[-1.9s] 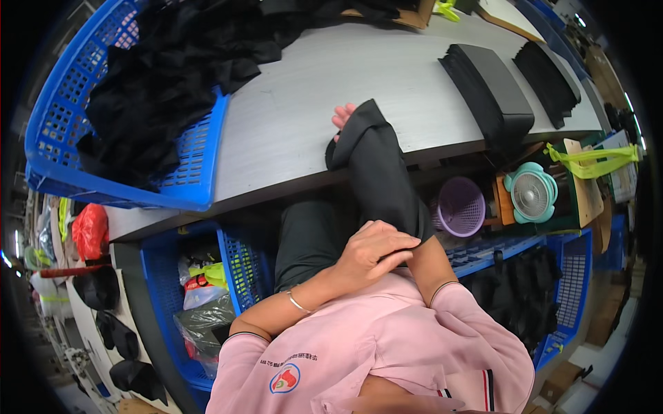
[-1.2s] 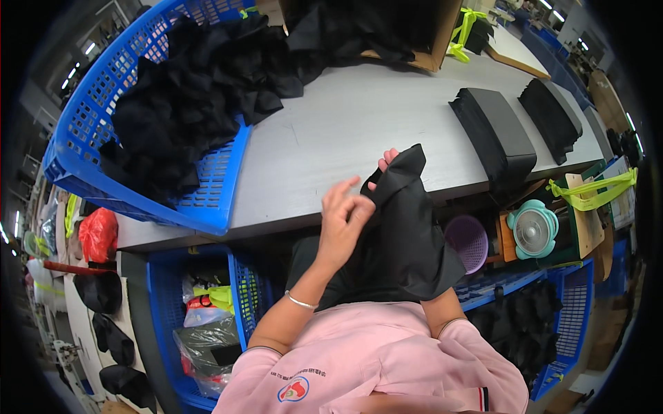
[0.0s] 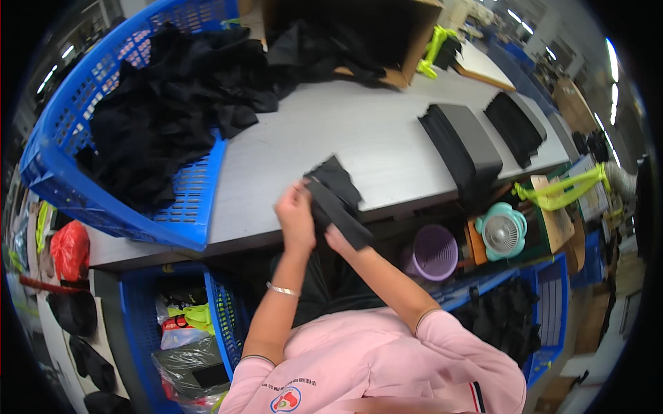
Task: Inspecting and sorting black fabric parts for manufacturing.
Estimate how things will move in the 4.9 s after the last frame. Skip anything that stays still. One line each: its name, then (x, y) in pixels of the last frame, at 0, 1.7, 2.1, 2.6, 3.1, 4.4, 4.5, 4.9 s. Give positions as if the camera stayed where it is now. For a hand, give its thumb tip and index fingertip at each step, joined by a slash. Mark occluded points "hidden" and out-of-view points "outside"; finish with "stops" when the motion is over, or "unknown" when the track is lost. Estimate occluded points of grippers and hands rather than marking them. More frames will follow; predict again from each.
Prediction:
black fabric sleeve with strap loop: (335, 202) (352, 254) (324, 249) (307, 266) (340, 248) (307, 173) (318, 164) (321, 163)
right hand: (318, 199)/(312, 188) (304, 253)/(300, 248) (299, 287)/(297, 293) (343, 231)/(350, 230) (380, 182)/(368, 186) (377, 147)/(376, 153) (372, 130)/(367, 129) (347, 197)/(350, 194)

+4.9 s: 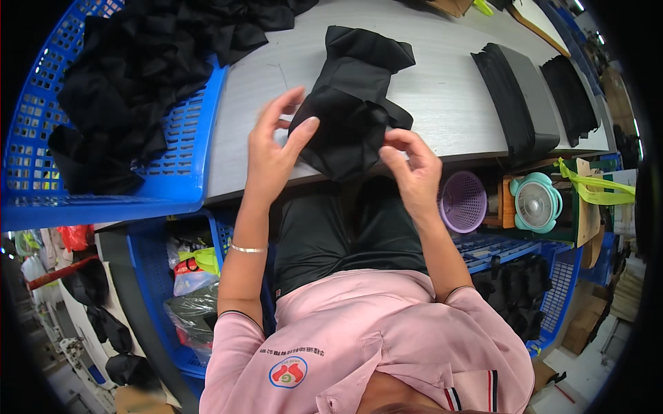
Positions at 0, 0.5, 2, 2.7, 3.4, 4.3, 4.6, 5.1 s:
black fabric sleeve with strap loop: (352, 98) (341, 100) (366, 88) (371, 92) (371, 92) (398, 100) (408, 123) (438, 150)
stiff black rectangular panel: (529, 91) (529, 91) (529, 91) (468, 99) (332, 177) hidden hidden hidden
left hand: (308, 118)/(300, 101) (352, 170)/(352, 157) (304, 111)/(301, 99) (399, 198)/(392, 132) (359, 197)/(364, 181) (392, 182)/(424, 170) (384, 223)/(386, 168) (385, 212)/(410, 181)
right hand: (384, 145)/(387, 141) (358, 138)/(364, 130) (449, 126)/(461, 116) (466, 174)/(471, 173) (386, 235)/(391, 232) (393, 167)/(395, 154) (421, 149)/(414, 128) (439, 167)/(426, 144)

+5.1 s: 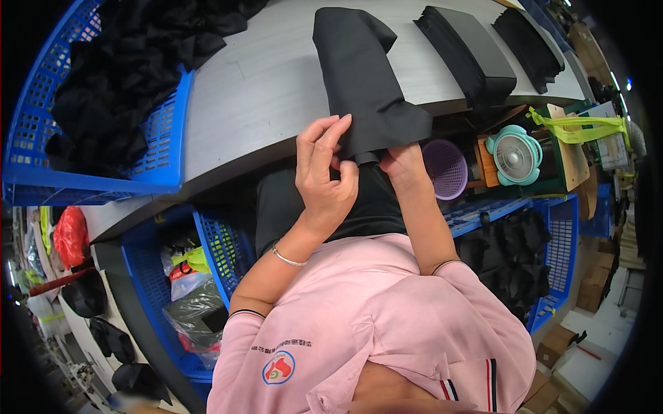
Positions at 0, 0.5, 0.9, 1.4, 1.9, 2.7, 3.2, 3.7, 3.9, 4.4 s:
black fabric sleeve with strap loop: (365, 85) (360, 84) (342, 75) (337, 69) (332, 64) (404, 74) (299, 113) (327, 154) (317, 148) (334, 163)
left hand: (339, 159)/(348, 119) (338, 164)/(344, 123) (298, 146)/(297, 125) (322, 146)/(335, 147) (333, 144)/(344, 141) (219, 147)/(224, 133) (280, 120)/(288, 111) (301, 152)/(306, 138) (311, 158)/(309, 144) (308, 156)/(309, 139)
right hand: (384, 112)/(371, 98) (381, 112)/(367, 99) (352, 119)/(345, 104) (333, 138)/(328, 118) (324, 146)/(322, 126) (377, 131)/(384, 123) (340, 180)/(336, 171) (353, 156)/(347, 141) (347, 138)/(353, 136) (351, 152)/(344, 139)

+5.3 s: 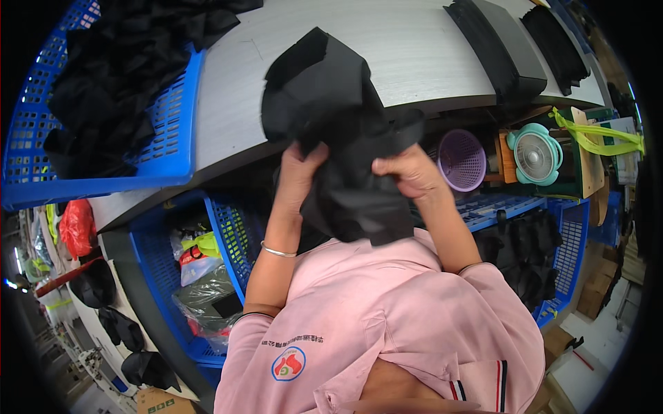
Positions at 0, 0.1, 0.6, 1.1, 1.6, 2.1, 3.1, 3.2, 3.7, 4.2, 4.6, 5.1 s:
black fabric sleeve with strap loop: (342, 140) (344, 129) (340, 103) (341, 102) (500, 151) (491, 254) hidden hidden hidden hidden hidden hidden
black fabric sleeve with strap loop: hidden hidden hidden hidden hidden hidden (277, 65) (297, 66) (394, 111) (368, 105) (399, 156) (331, 117)
left hand: (327, 141)/(323, 130) (329, 134)/(328, 123) (319, 97)/(316, 89) (338, 90)/(318, 52) (298, 89)/(285, 71) (306, 97)/(297, 78) (273, 105)/(246, 79) (319, 134)/(304, 96) (411, 230)/(432, 204) (369, 195)/(372, 191) (413, 243)/(416, 242) (294, 105)/(302, 102)
right hand: (370, 164)/(363, 140) (363, 157)/(365, 132) (363, 102)/(383, 90) (375, 145)/(371, 126) (499, 199)/(501, 190) (517, 267)/(514, 275) (318, 138)/(306, 125) (316, 145)/(309, 136) (361, 133)/(360, 136) (319, 73)/(319, 77) (345, 87)/(342, 96) (303, 133)/(292, 139)

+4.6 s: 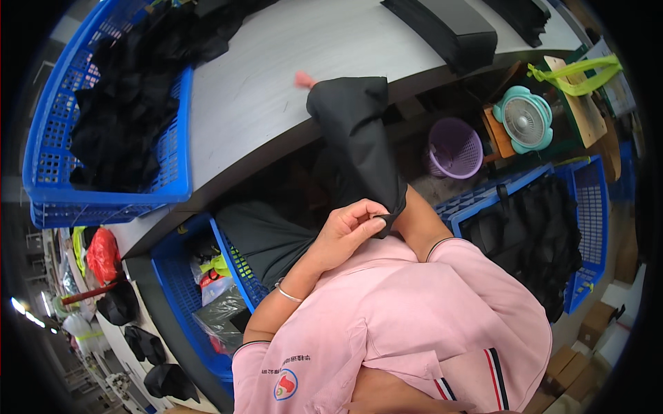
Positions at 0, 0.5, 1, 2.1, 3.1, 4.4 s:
black fabric sleeve with strap loop: (359, 145) (295, 125) (276, 159) (347, 213) (281, 184) (281, 165)
left hand: (383, 222)/(388, 222) (258, 121)/(266, 117) (232, 119)/(238, 122) (338, 206)/(337, 199) (315, 148)/(309, 131) (293, 179)/(305, 157)
right hand: (306, 98)/(308, 107) (271, 143)/(265, 150) (329, 175)/(338, 146) (284, 213)/(286, 217) (321, 124)/(319, 132) (327, 126)/(320, 107)

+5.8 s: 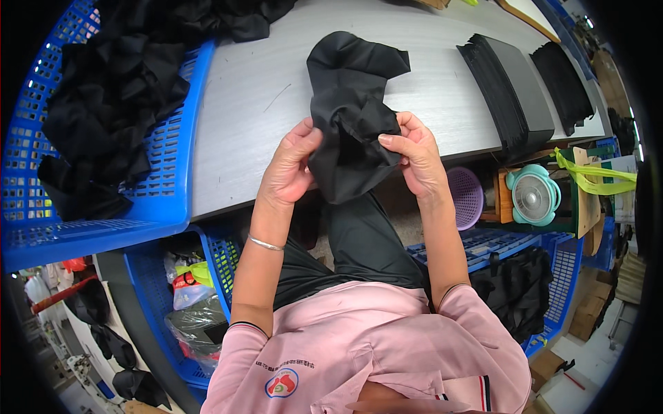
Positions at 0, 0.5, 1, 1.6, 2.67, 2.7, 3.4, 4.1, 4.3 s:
black fabric sleeve with strap loop: (350, 114) (323, 99) (330, 74) (322, 81) (322, 81) (322, 81) (322, 81) (364, 78) (335, 75)
stiff black rectangular panel: (524, 83) (524, 83) (524, 83) (522, 74) (410, 201) (410, 199) (386, 188) hidden hidden
left hand: (307, 124)/(326, 113) (311, 146)/(306, 141) (266, 113)/(265, 107) (320, 151)/(310, 135) (392, 220)/(443, 187) (396, 219)/(442, 182) (400, 212)/(408, 193) (376, 182)/(410, 168) (354, 173)/(394, 139)
right hand: (382, 139)/(392, 130) (385, 120)/(400, 110) (393, 127)/(397, 111) (525, 97)/(527, 96) (421, 256)/(417, 250) (422, 256)/(418, 251) (414, 239)/(410, 218) (387, 165)/(388, 163) (370, 174)/(374, 164)

